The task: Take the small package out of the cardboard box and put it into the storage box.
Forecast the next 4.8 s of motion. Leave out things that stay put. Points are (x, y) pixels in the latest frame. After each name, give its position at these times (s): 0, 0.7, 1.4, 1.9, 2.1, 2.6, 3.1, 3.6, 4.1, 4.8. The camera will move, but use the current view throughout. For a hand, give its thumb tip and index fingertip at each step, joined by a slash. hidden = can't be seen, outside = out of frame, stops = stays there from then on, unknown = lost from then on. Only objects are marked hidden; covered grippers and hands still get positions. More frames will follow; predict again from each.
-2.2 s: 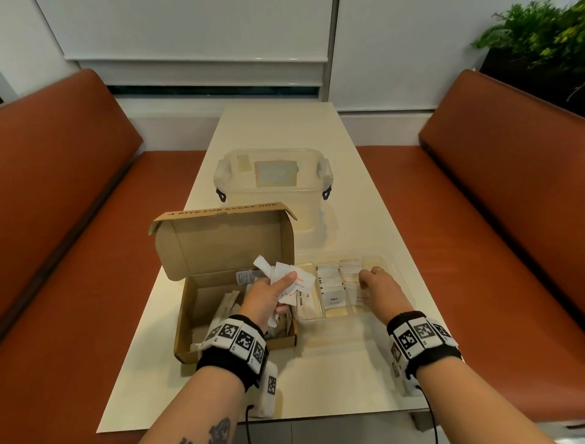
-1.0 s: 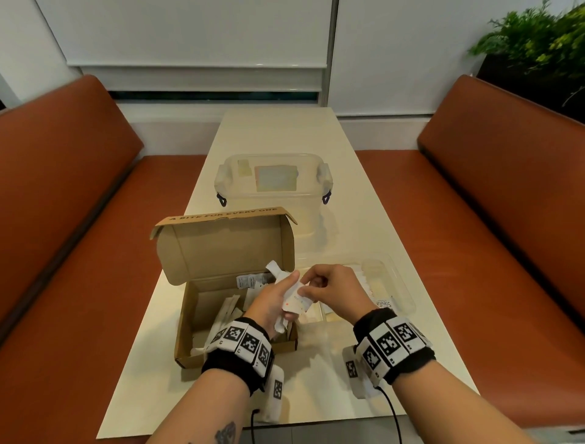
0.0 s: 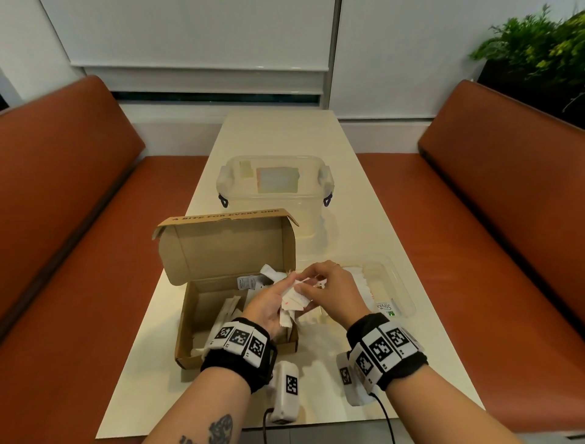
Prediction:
small white sachet: hidden hidden hidden hidden hidden hidden hidden hidden (319, 290) (339, 279)
left hand: (295, 272)/(312, 277) (293, 274)/(301, 282) (293, 271)/(302, 278) (292, 273)/(300, 279) (292, 273)/(299, 280) (291, 273)/(299, 280) (293, 272)/(300, 278) (305, 277)/(307, 278) (315, 284)/(319, 286) (310, 288)/(313, 286)
right hand: (297, 285)/(301, 281) (314, 288)/(317, 284) (362, 299)/(359, 300) (365, 301)/(362, 300) (367, 299)/(368, 301) (366, 299)/(366, 301) (353, 286)/(364, 289) (297, 296)/(315, 293) (310, 295)/(321, 291) (346, 280)/(353, 278)

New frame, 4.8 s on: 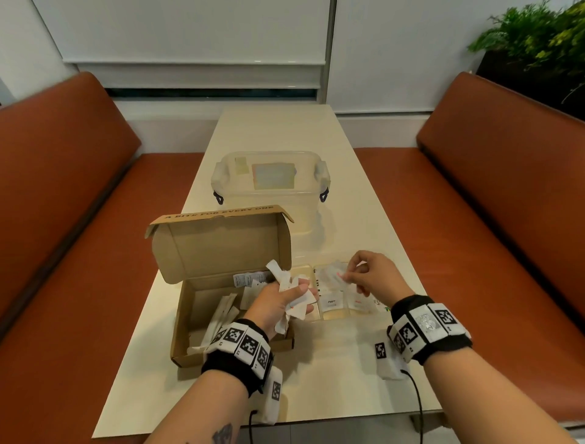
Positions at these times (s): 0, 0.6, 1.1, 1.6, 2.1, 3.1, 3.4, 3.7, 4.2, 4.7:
bunch of white sachets and stick packets: (294, 295) (292, 298) (293, 298) (314, 309) (313, 305) (276, 284) (277, 284) (283, 285) (286, 288) (289, 293)
small white sachet: (335, 276) (352, 293) (351, 295) hidden hidden hidden hidden hidden hidden hidden
white stick packet: hidden hidden hidden (306, 277) (321, 266) (302, 295) (302, 299) (305, 300) (308, 301) hidden
left hand: (306, 285)/(309, 283) (305, 290)/(306, 288) (306, 292)/(307, 290) (331, 299)/(332, 289) (327, 291)/(331, 286) (280, 267)/(283, 268) (280, 267)/(283, 268) (286, 269)/(288, 271) (292, 271)/(295, 276) (295, 273)/(298, 281)
right hand: (342, 276)/(349, 274) (360, 294)/(358, 297) (364, 298)/(355, 301) (303, 273)/(306, 275) (321, 258)/(325, 263) (305, 298)/(296, 278) (302, 297)/(302, 280) (304, 301)/(302, 282) (304, 306)/(303, 280) (300, 272)/(300, 282)

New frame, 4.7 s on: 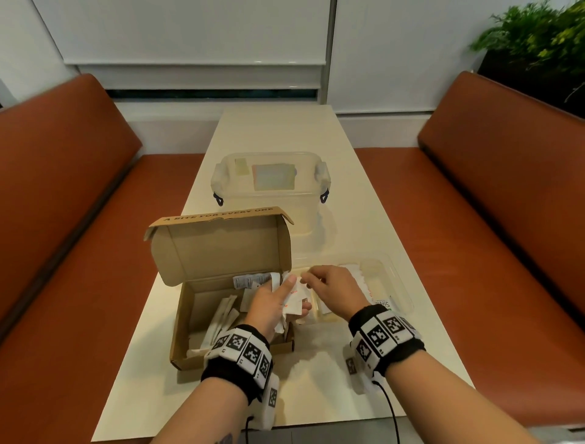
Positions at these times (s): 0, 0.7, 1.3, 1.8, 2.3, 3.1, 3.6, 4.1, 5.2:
small white sachet with red print: hidden (324, 292) (351, 282) (358, 305) (356, 305) (355, 304) hidden hidden hidden
small white sachet with red print: hidden hidden hidden hidden hidden hidden (321, 290) (356, 293) (353, 302)
left hand: (296, 275)/(299, 283) (302, 277)/(303, 284) (307, 292)/(306, 288) (307, 293)/(305, 288) (305, 293)/(303, 289) (307, 292)/(306, 289) (315, 284)/(314, 282) (307, 291)/(306, 292) (304, 292)/(303, 294)
right hand: (300, 274)/(301, 284) (331, 282)/(338, 277) (351, 281)/(356, 277) (362, 307)/(370, 304) (360, 309)/(371, 305) (357, 299)/(368, 296) (317, 296)/(325, 289) (364, 289)/(360, 289) (367, 300)/(358, 301)

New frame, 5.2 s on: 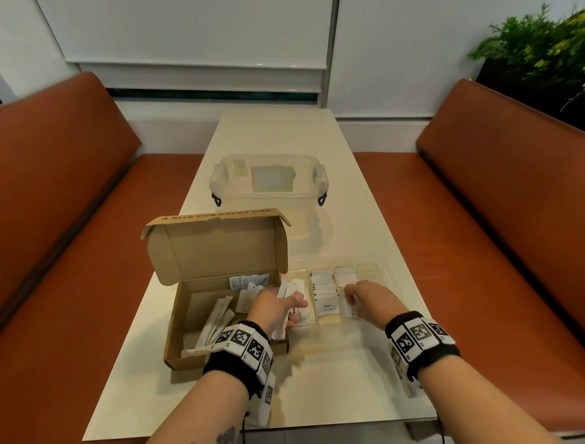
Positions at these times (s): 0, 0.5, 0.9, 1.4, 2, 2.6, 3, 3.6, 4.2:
white stick packet: hidden hidden hidden (265, 275) (273, 272) (269, 274) (272, 275) (288, 293) (294, 301)
left hand: (300, 294)/(298, 295) (297, 278)/(307, 289) (294, 277)/(305, 281) (270, 266)/(284, 281) (272, 272)/(283, 279) (269, 273)/(284, 283) (272, 274)/(288, 284) (290, 272)/(299, 281) (283, 290)/(288, 287)
right hand: (362, 303)/(353, 304) (303, 283)/(320, 299) (301, 309)/(306, 291) (314, 300)/(311, 285) (296, 311)/(293, 296) (296, 308)/(292, 283) (304, 303)/(298, 286) (287, 293)/(298, 282) (307, 297)/(307, 291)

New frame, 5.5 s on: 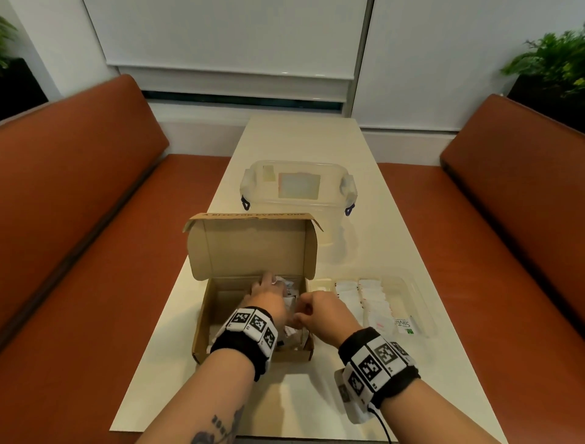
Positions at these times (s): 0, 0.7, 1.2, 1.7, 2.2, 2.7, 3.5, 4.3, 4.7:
bunch of white sachets with Stevia packet: hidden hidden (283, 336) (283, 336) (286, 334) (290, 322) (266, 288) (247, 285) (268, 287)
small white pepper sachet: hidden hidden hidden hidden hidden hidden (300, 295) (282, 283) (284, 263)
left hand: (296, 319)/(286, 292) (288, 332)/(292, 309) (263, 313)/(270, 306) (263, 309)/(266, 299) (287, 313)/(270, 308) (301, 334)/(279, 315) (271, 286)/(258, 273) (265, 283)/(254, 276) (262, 274)/(278, 273)
right hand: (293, 314)/(294, 314) (294, 318)/(292, 316) (294, 312)/(293, 312) (307, 355)/(308, 350) (338, 379)/(325, 364) (344, 393)/(332, 369) (296, 302)/(300, 299) (275, 293)/(284, 290) (273, 272)/(285, 272)

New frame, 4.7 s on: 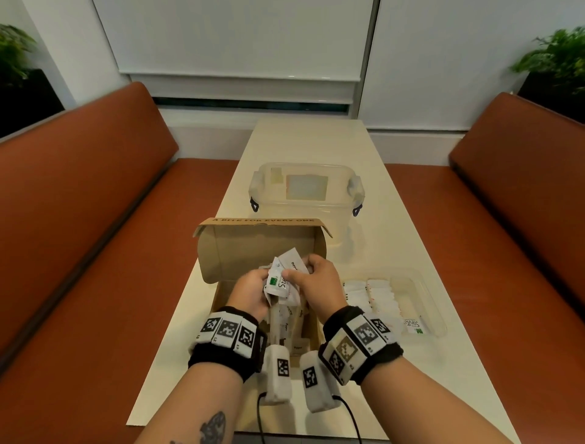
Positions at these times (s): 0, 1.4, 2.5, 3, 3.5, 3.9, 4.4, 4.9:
bunch of white sachets with Stevia packet: (278, 286) (277, 283) (303, 295) (298, 294) (307, 297) (338, 308) (352, 307) (345, 303)
small white pepper sachet: (292, 262) hidden (363, 313) (360, 317) (356, 317) hidden hidden hidden
left hand: (272, 274)/(287, 272) (283, 271)/(276, 272) (303, 286)/(304, 280) (300, 285)/(299, 280) (307, 286)/(307, 280) (337, 299)/(340, 285) (350, 300)/(352, 286) (343, 294)/(345, 281)
right hand: (282, 271)/(294, 271) (276, 281)/(289, 281) (372, 307)/(372, 307) (368, 316)/(369, 313) (369, 314)/(366, 310) (365, 314)/(367, 312) (365, 314)/(371, 313) (355, 313)/(367, 314)

